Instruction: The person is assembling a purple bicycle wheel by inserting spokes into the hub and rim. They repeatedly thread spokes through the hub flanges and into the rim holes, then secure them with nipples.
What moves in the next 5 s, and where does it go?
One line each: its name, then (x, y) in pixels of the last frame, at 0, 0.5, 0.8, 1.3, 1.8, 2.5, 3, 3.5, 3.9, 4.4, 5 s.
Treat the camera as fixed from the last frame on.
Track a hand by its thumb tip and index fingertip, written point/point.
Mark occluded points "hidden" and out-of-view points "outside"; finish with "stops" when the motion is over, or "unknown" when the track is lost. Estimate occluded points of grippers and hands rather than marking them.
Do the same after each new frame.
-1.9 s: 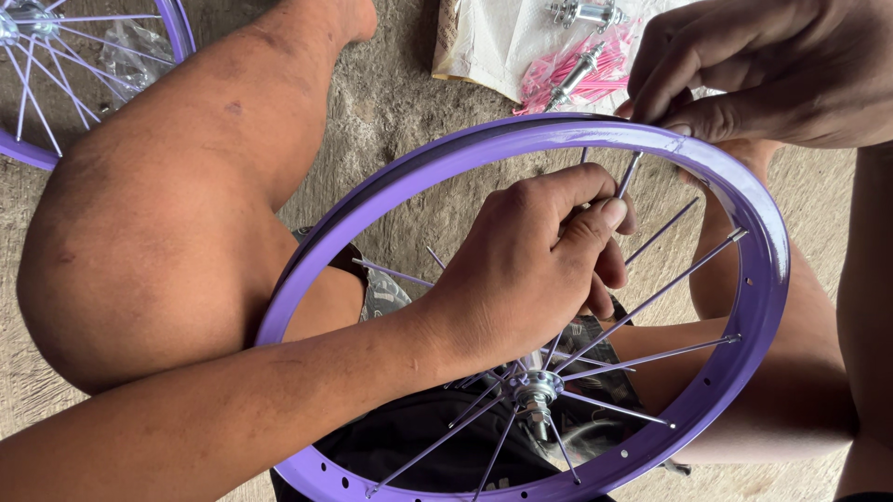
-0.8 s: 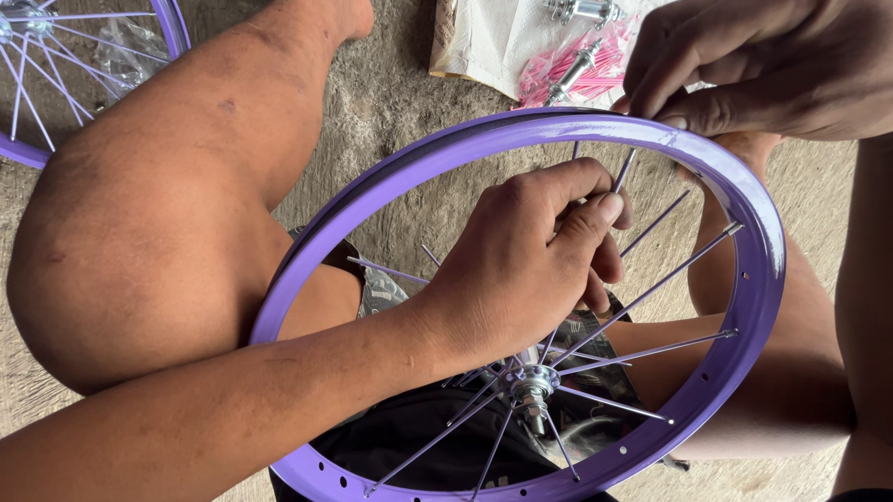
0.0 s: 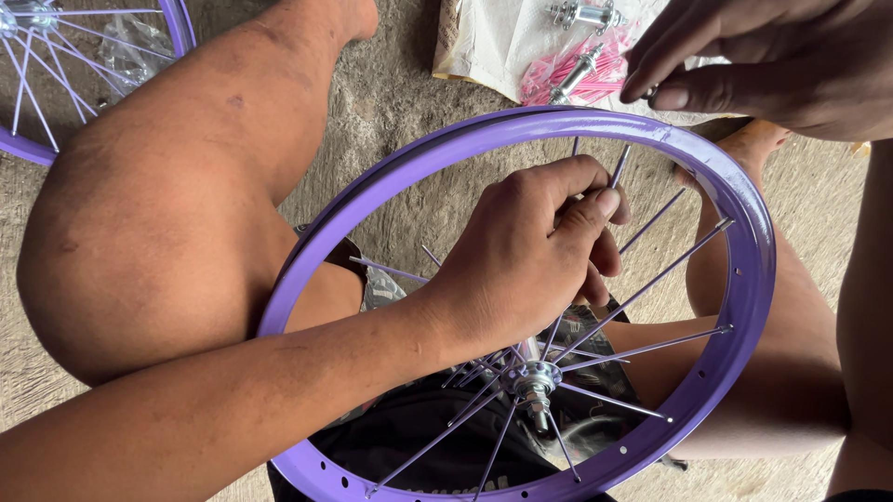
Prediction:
small silver spoke nipple: (650, 93) hidden hidden hidden (654, 151) (647, 144) (648, 144) (641, 142) (637, 141) (619, 145) (595, 147)
left hand: (617, 198)/(618, 231) (615, 202)/(616, 232) (621, 201)/(621, 237) (629, 206)/(625, 244) (635, 204)/(626, 245) (630, 196)/(623, 234) (630, 197)/(626, 230) (629, 192)/(621, 229) (623, 193)/(622, 224) (605, 197)/(609, 218) (586, 189)/(591, 202)
right hand: (656, 99)/(634, 97) (660, 129)/(645, 124) (674, 120)/(670, 114) (681, 117)/(685, 114) (685, 111)/(671, 120) (679, 121)/(655, 118) (675, 122)/(648, 113) (686, 108)/(648, 112) (672, 108)/(651, 103) (630, 320)/(646, 299) (519, 320)/(541, 327)

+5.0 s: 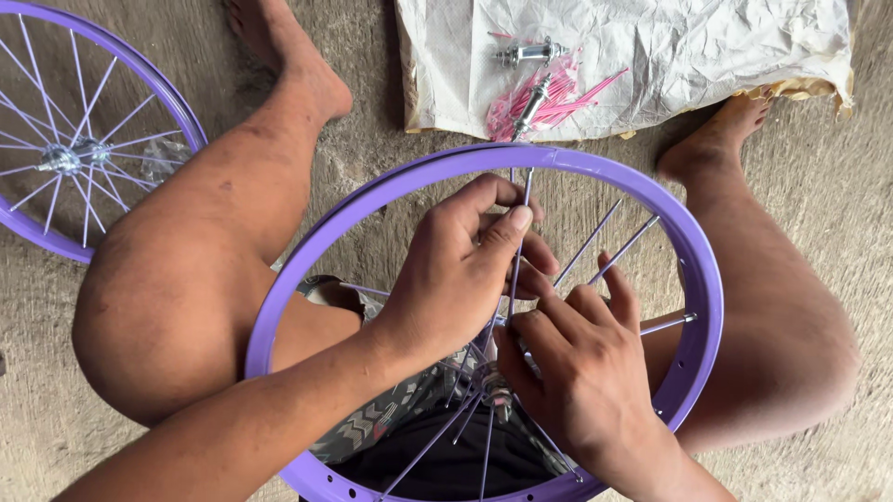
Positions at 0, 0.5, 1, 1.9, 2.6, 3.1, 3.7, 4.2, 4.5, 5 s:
small silver spoke nipple: (530, 172) hidden hidden hidden hidden (553, 170) stops
left hand: (529, 209)/(541, 219) (533, 175)/(552, 175) (537, 173)/(559, 181) (545, 168)/(575, 180) (547, 170)/(576, 180) (544, 171)/(578, 185) stops

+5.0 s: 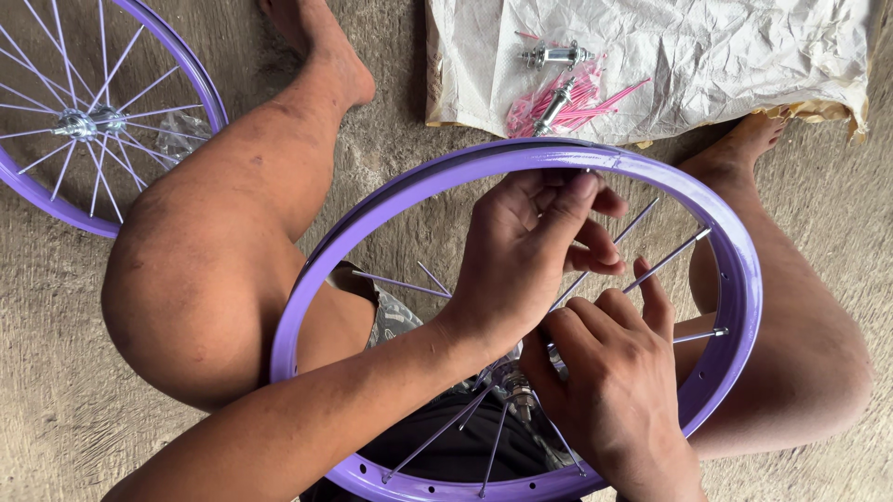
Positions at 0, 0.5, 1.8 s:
small silver spoke nipple: (587, 172) (586, 174) (612, 141)
left hand: (576, 180)/(605, 190) (578, 172)/(613, 189) (486, 338)/(480, 336)
right hand: (529, 339)/(550, 340) (531, 337)/(551, 342) (715, 222)/(726, 213)

